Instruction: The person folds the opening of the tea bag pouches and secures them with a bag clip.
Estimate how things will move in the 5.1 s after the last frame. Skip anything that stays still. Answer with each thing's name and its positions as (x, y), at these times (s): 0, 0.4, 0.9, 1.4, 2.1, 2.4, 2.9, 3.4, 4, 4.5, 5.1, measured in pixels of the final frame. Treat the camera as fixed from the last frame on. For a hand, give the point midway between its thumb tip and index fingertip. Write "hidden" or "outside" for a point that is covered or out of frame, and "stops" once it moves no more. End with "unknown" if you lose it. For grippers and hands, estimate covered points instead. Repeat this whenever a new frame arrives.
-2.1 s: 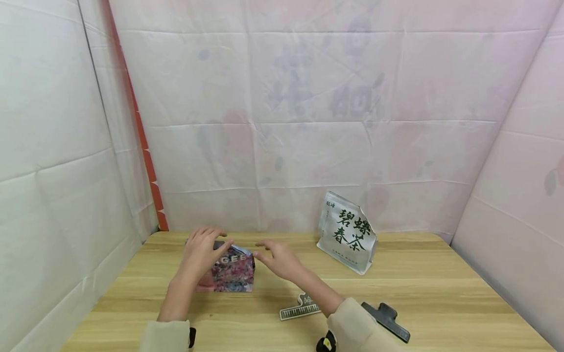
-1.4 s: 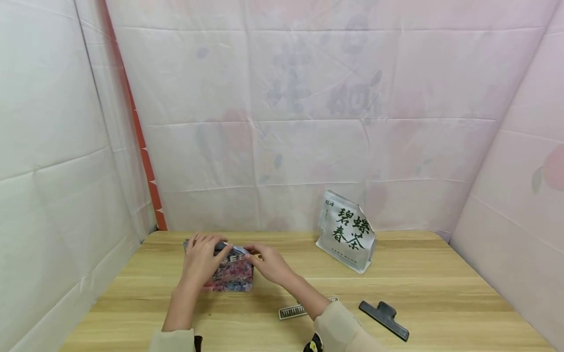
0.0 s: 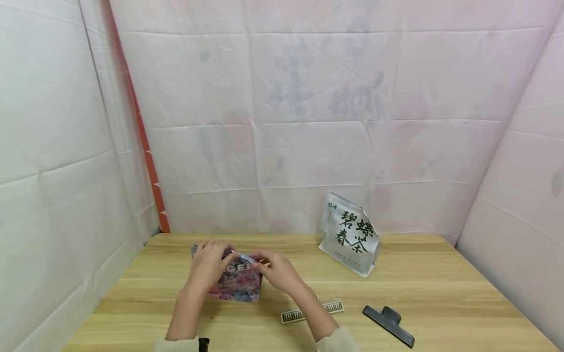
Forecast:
left hand: (243, 257) (246, 259) (250, 261) (251, 262) (251, 264) (252, 265) (257, 268) stops
right hand: (256, 264) (259, 266) (263, 268) (264, 270) (264, 272) stops

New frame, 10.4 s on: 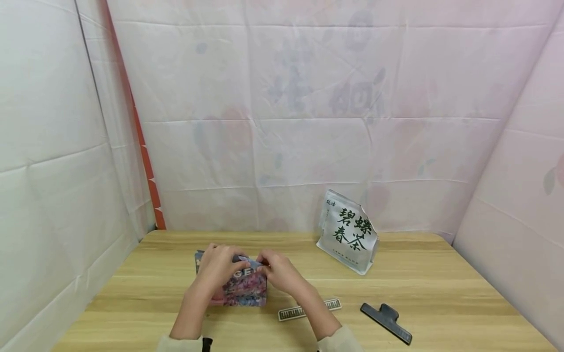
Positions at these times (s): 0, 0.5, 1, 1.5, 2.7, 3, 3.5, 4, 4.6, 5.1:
piano-key pattern clip: (308, 308) (308, 308) (308, 308) (308, 308) (308, 308) (308, 308) (308, 308) (307, 303) (306, 286) (304, 278)
right hand: (265, 272) (265, 272) (264, 272) (264, 272) (286, 271) (304, 291) (315, 306) (312, 301) (314, 285) (312, 276)

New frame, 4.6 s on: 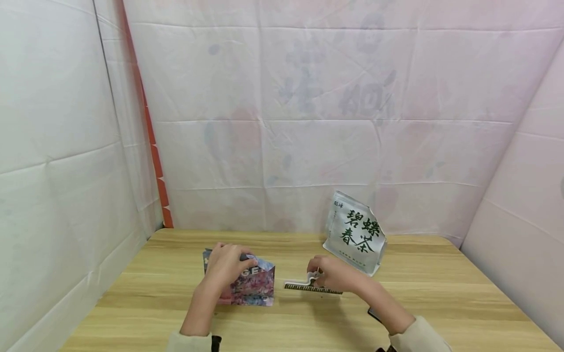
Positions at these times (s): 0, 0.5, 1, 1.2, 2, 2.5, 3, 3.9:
piano-key pattern clip: (314, 286) (312, 279) (309, 272) (307, 269) (298, 257) (293, 249) (284, 245) (275, 237)
right hand: (322, 286) (321, 277) (319, 271) (317, 269) (311, 255) (307, 249) (300, 246) (292, 242)

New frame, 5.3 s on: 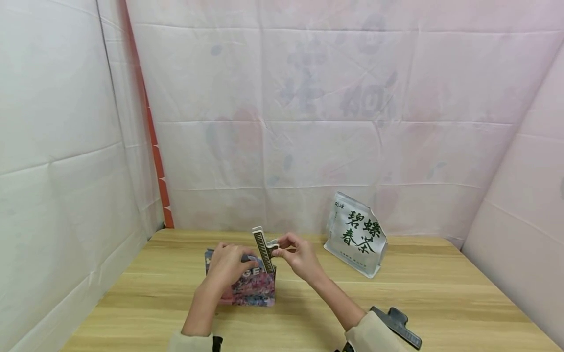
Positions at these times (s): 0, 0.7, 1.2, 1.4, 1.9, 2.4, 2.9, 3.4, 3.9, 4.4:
piano-key pattern clip: (265, 249) (260, 252) (250, 257) stops
left hand: (265, 264) (242, 267) (239, 269) (239, 268) (239, 268) (242, 264) (254, 245) (293, 241) (341, 252) (344, 255)
right hand: (282, 252) (276, 253) (267, 256) (263, 258) (261, 260) (260, 257) (289, 248) (367, 228) (388, 239) (384, 245)

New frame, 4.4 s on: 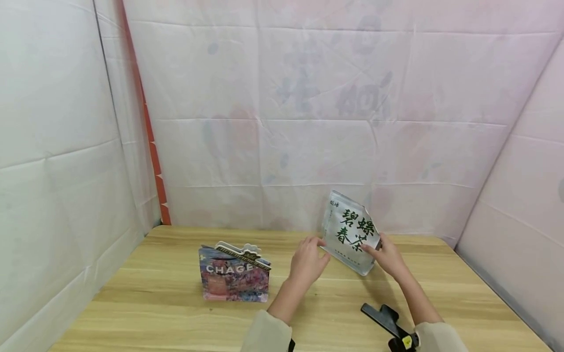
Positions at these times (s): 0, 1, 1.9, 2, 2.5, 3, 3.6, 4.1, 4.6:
silver tea pouch with green calligraphy: (350, 232) (350, 243) (339, 244) (337, 244) (334, 248) (331, 252) (329, 258) (327, 262) (326, 265)
left hand: (336, 253) (335, 248) (324, 255) (323, 254) (318, 253) (315, 254) (315, 258) (315, 261) (319, 272)
right hand: (377, 243) (381, 245) (367, 251) (367, 251) (362, 251) (358, 251) (357, 256) (356, 265) (357, 270)

